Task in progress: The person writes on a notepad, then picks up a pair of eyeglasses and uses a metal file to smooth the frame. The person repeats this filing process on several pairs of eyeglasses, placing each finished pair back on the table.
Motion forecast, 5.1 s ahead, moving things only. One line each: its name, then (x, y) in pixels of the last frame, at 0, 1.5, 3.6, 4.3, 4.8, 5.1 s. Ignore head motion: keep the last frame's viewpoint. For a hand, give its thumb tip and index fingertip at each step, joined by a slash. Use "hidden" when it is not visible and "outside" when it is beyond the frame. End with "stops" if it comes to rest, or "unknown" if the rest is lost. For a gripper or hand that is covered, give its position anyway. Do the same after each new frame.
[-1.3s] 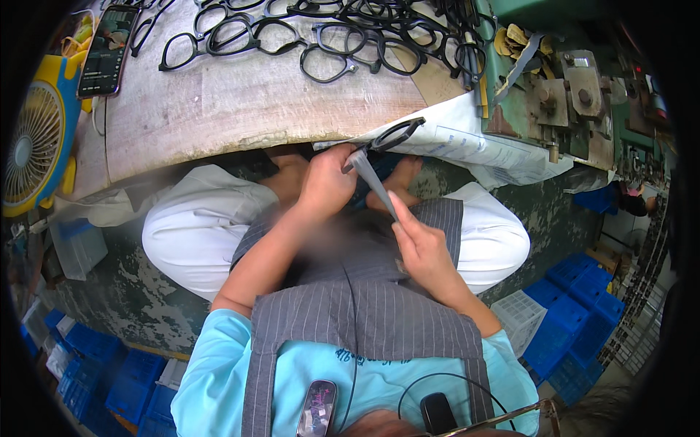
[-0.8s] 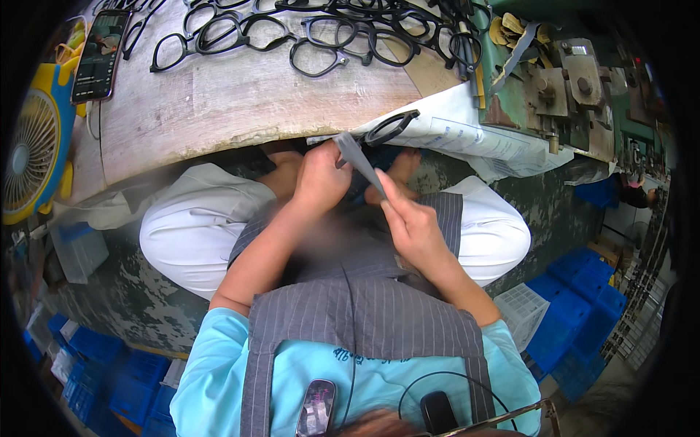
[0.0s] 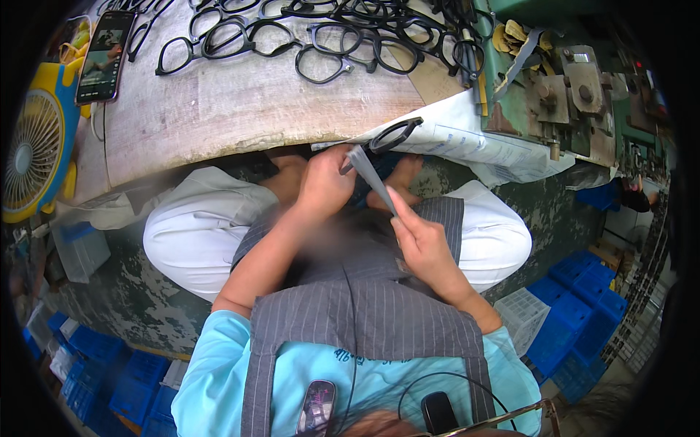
flat metal file: (374, 181) (376, 196) (441, 172) (439, 173) (379, 192) (374, 180)
right hand: (392, 220)/(389, 182) (400, 232)/(395, 197) (444, 190)/(426, 177) (446, 188)/(423, 176) (397, 220)/(398, 218) (389, 210)/(396, 213)

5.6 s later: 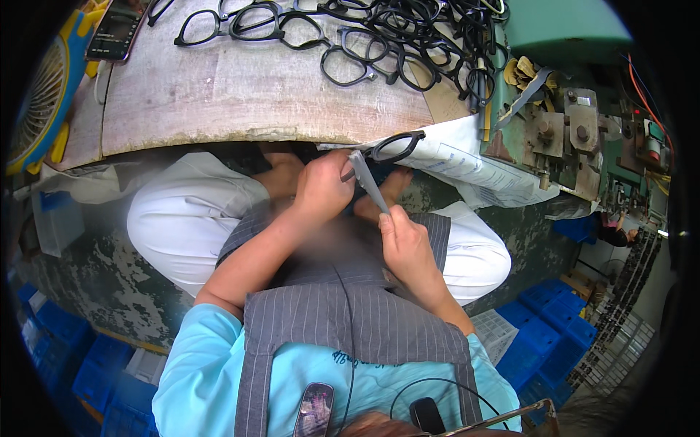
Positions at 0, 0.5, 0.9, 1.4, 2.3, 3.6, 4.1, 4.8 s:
black eyeglass frame: (375, 154) (376, 154) (375, 153) (373, 151) (402, 160) (360, 144) (374, 143) (388, 149)
flat metal file: (371, 184) (377, 194) (372, 185) (368, 178) (446, 163) (404, 161) (401, 163) (403, 188)
left hand: (353, 167)/(352, 160) (353, 164)/(350, 161) (352, 165)/(349, 162) (351, 166)/(348, 164) (355, 171)/(351, 143) (348, 159)/(363, 168) (358, 148)/(371, 155) (369, 146)/(372, 149)
right hand: (383, 222)/(389, 226) (385, 221)/(392, 227) (381, 216)/(389, 222) (379, 214)/(388, 219) (446, 182)/(426, 189) (400, 188)/(386, 184) (397, 191)/(383, 188) (403, 210)/(394, 227)

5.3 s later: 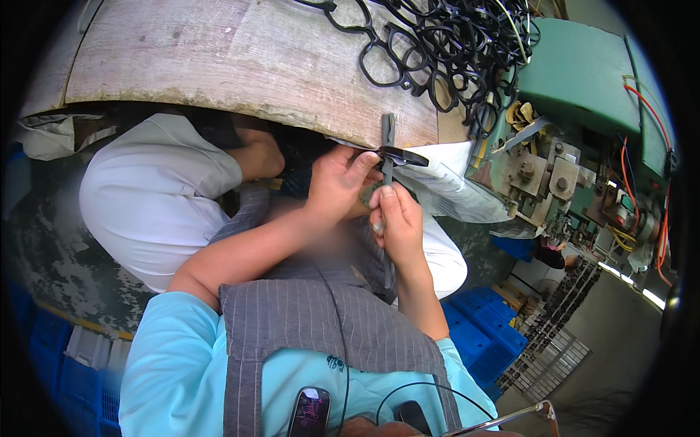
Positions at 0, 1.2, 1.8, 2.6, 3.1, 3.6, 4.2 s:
black eyeglass frame: (392, 155) (397, 161) (395, 159) (399, 161) (390, 164) (377, 154) (369, 142)
flat metal file: (387, 157) (394, 174) (405, 167) (394, 165) (404, 145) (391, 133) (386, 126)
left hand: (376, 153)/(374, 159) (378, 154)/(376, 154) (380, 156)/(375, 156) (383, 157)/(373, 151) (380, 159)/(374, 151) (362, 154)/(354, 157) (355, 149)/(353, 154)
right hand: (386, 189)/(372, 208) (384, 201)/(373, 219) (402, 199)/(386, 215) (386, 197)/(374, 214) (396, 180)/(382, 195) (385, 162)/(373, 177) (380, 154)/(370, 166)

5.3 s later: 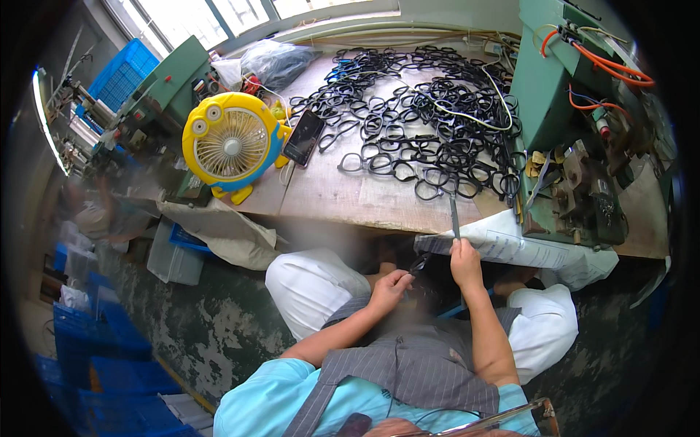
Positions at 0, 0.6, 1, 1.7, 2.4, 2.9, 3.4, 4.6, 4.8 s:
black eyeglass frame: (417, 267) (429, 268) (424, 260) (426, 246) (437, 253) (436, 249) (426, 237) (393, 253) (391, 266)
flat metal file: (455, 219) (454, 220) (454, 224) (456, 226) (461, 233) (458, 230) (461, 238) (452, 249) (461, 254)
left hand: (410, 275)/(413, 278) (421, 277)/(424, 280) (418, 266)/(422, 270) (418, 255)/(425, 256) (421, 259)/(429, 258) (424, 255)/(431, 253) (422, 244)/(432, 252) (424, 261)/(417, 261) (418, 255)/(414, 257)
right hand: (455, 239)/(456, 250) (454, 241)/(455, 251) (453, 244)/(454, 252) (456, 246)/(458, 254) (461, 253)/(465, 260) (459, 248)/(462, 255) (461, 258)/(459, 267) (456, 271)/(461, 278) (463, 281)/(470, 288)

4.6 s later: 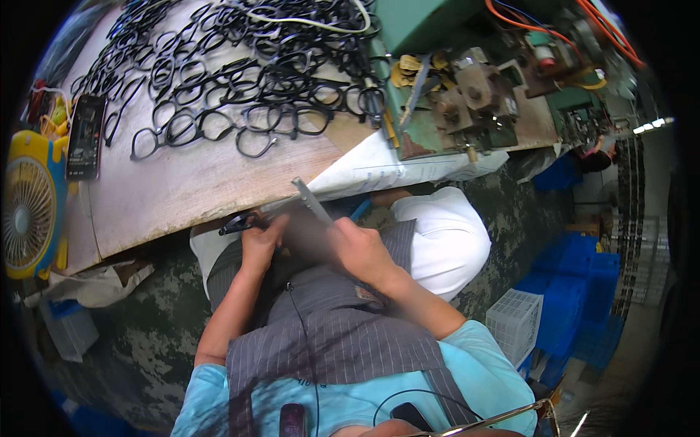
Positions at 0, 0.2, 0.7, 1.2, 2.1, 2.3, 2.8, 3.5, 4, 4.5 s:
black eyeglass frame: (242, 223) (246, 242) (250, 284) (260, 280) (275, 197) (315, 198) (329, 195) (290, 202) (251, 194) (271, 205)
flat metal file: (314, 204) (327, 208) (329, 212) (357, 190) (345, 186) (358, 189) (380, 190) (368, 199) (318, 185) (315, 174)
white printed plastic sack: (377, 169) (378, 172) (378, 186) (373, 188) (384, 187) (387, 185) (389, 186) (380, 184) (372, 175) (367, 170)
left hand: (281, 217)/(272, 219) (272, 215)/(267, 218) (276, 244)/(270, 251) (304, 247)/(298, 245) (313, 201)/(315, 218) (343, 224)/(326, 237) (341, 228)/(347, 225) (281, 161)/(277, 157) (286, 210)/(280, 214) (277, 208)/(293, 215)
right hand: (329, 232)/(338, 235) (342, 240)/(353, 243) (341, 241)/(344, 240) (358, 216)/(358, 216) (345, 217)/(350, 205) (354, 218)/(356, 204) (370, 217)/(371, 211) (360, 227)/(364, 212) (317, 217)/(325, 185) (315, 200)/(321, 167)

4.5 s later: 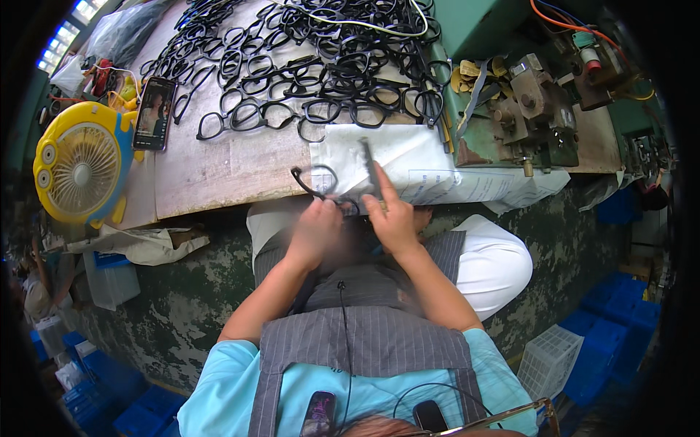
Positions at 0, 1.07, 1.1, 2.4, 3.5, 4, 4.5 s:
black eyeglass frame: (326, 194) (349, 192) (349, 192) (361, 196) (359, 192) stops
flat metal file: (372, 170) (368, 214) (368, 214) (353, 178) (358, 190) (351, 180) (350, 172)
white printed plastic sack: (421, 173) (404, 165) stops
left hand: (331, 199)/(345, 208) (341, 195)/(349, 204) (342, 195)/(349, 204) (348, 195)/(351, 199) stops
right hand: (369, 196)/(378, 165) (378, 235)/(371, 244) (378, 235)/(372, 244) (365, 208)/(365, 219) (365, 213)/(368, 222) (356, 209)/(365, 212) (357, 203)/(364, 208)

